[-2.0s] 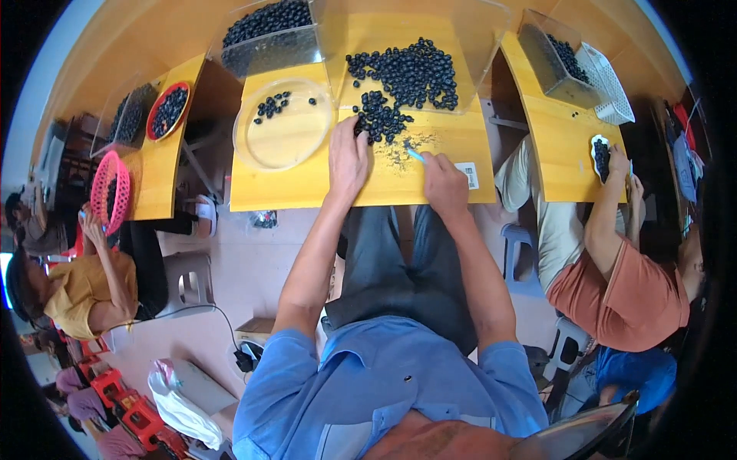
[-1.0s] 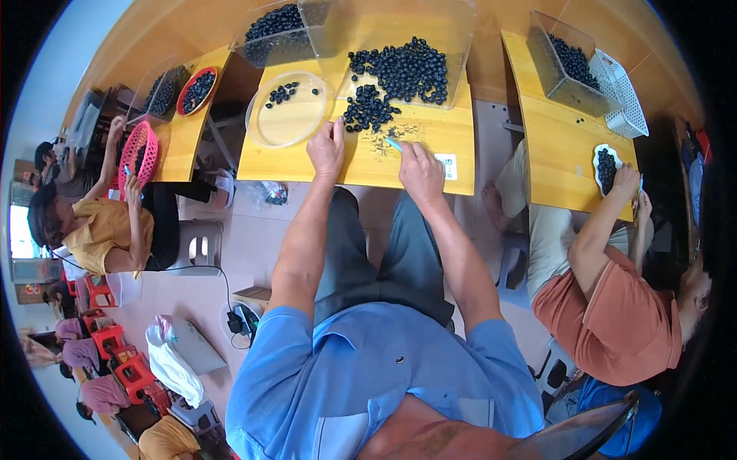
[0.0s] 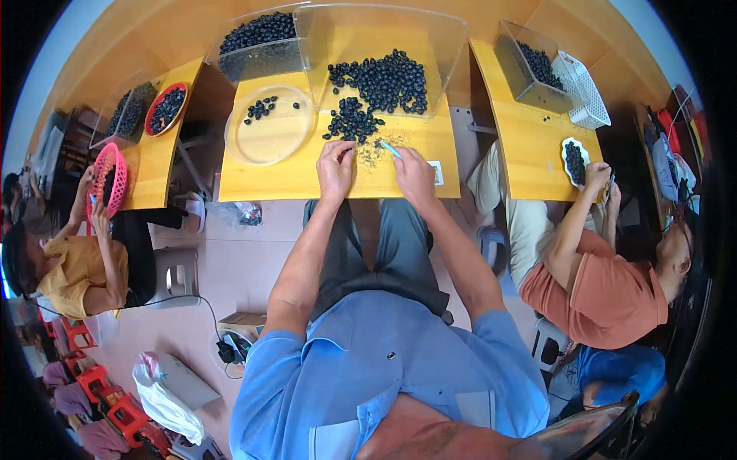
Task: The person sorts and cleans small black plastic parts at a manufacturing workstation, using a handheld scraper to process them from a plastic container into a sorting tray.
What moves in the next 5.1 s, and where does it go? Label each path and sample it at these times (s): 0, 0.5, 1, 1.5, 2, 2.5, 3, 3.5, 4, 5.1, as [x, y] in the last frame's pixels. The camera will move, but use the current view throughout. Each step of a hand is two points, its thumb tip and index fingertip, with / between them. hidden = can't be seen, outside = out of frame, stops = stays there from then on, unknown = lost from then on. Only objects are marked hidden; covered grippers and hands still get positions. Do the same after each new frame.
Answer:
light blue handheld scraper: [390, 149] [383, 154] [376, 159] [380, 155] stops
small black plastic part: hidden hidden hidden hidden hidden hidden hidden [338, 140] [366, 148] [367, 150]
left hand: [352, 150]/[351, 142] [363, 155]/[359, 144] [366, 157]/[362, 144] [365, 158]/[360, 146] [364, 157]/[362, 150] [358, 152]/[353, 149] [322, 123]/[324, 110] [341, 146]/[336, 140] [368, 153]/[366, 142] [369, 153]/[365, 141]

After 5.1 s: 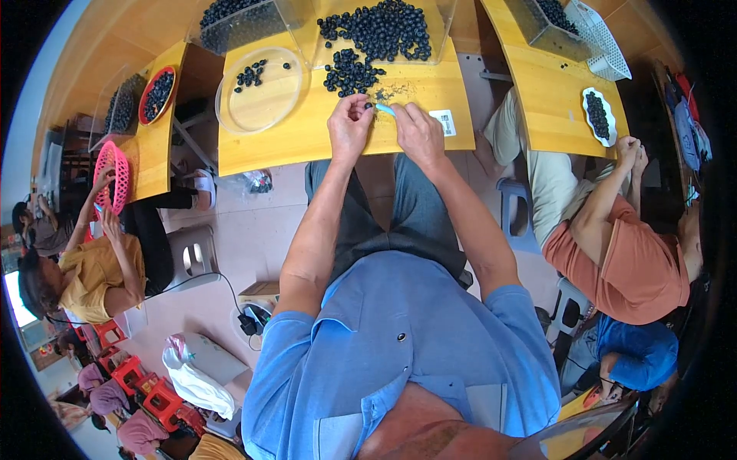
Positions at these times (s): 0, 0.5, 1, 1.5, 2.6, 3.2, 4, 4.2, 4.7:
small black plastic part: [368, 106] [370, 106] [369, 105] [327, 93] hidden hidden hidden hidden hidden
left hand: [372, 108]/[366, 96] [373, 111]/[367, 95] [372, 110]/[368, 98] [334, 95]/[328, 90] [367, 104]/[361, 96] [371, 109]/[365, 97] stops

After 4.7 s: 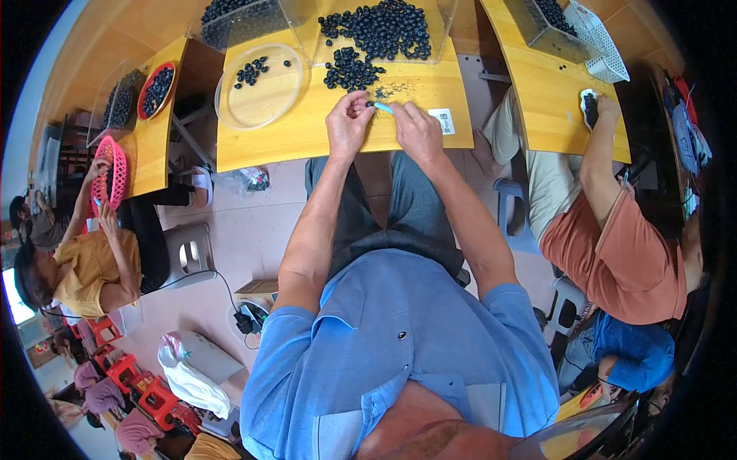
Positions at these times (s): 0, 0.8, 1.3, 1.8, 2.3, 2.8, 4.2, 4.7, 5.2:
small black plastic part: [370, 103] [364, 101] [284, 70] stops
small black plastic part: hidden hidden hidden hidden [335, 92] [361, 102] [369, 106] [319, 95] hidden
left hand: [373, 107]/[365, 93] [367, 103]/[365, 96] [291, 74]/[287, 61] [337, 93]/[327, 84] [341, 94]/[333, 89] [365, 105]/[362, 96] [373, 110]/[363, 92] [323, 96]/[321, 91] [327, 85]/[321, 75]

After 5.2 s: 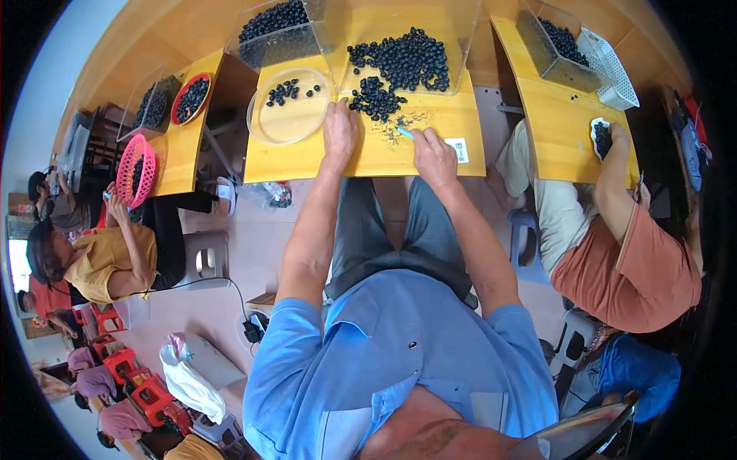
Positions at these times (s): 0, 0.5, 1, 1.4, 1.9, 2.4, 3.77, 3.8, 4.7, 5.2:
small black plastic part: hidden [358, 118] [381, 127] [389, 131] [391, 133] [391, 132] [391, 133] [391, 133] [390, 132] [360, 123]
left hand: [353, 112]/[348, 101] [363, 119]/[354, 117] [384, 131]/[381, 122] [391, 135]/[386, 121] [393, 138]/[389, 121] [393, 137]/[388, 119] [392, 137]/[388, 120] [392, 137]/[388, 120] [391, 135]/[382, 117] [363, 124]/[361, 119]

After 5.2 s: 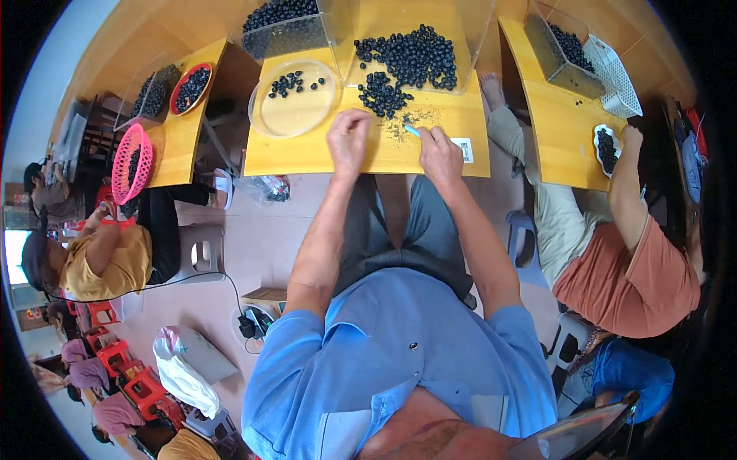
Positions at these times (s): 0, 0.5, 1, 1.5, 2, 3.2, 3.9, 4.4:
small black plastic part: hidden hidden [364, 110] [390, 126] [395, 129] [392, 126] [286, 100] [286, 100]
left hand: [367, 118]/[365, 113] [362, 105]/[363, 93] [363, 111]/[360, 99] [389, 130]/[385, 123] [394, 133]/[390, 119] [393, 132]/[392, 122] [359, 108]/[367, 98] [366, 118]/[364, 111]

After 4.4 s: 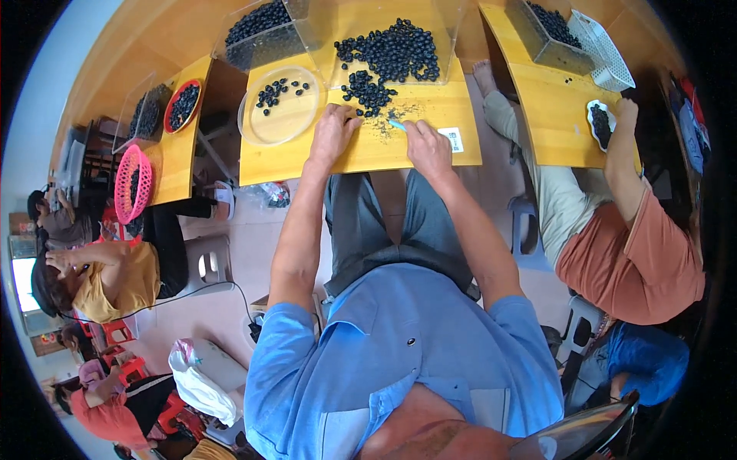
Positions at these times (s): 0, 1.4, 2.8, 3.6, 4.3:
small black plastic part: [359, 113] [382, 126] hidden hidden hidden
small black plastic part: hidden hidden [361, 112] [374, 124] [381, 127]
left hand: [354, 118]/[352, 111] [386, 131]/[381, 117] [356, 115]/[362, 106] [379, 129]/[375, 121] [384, 132]/[377, 116]

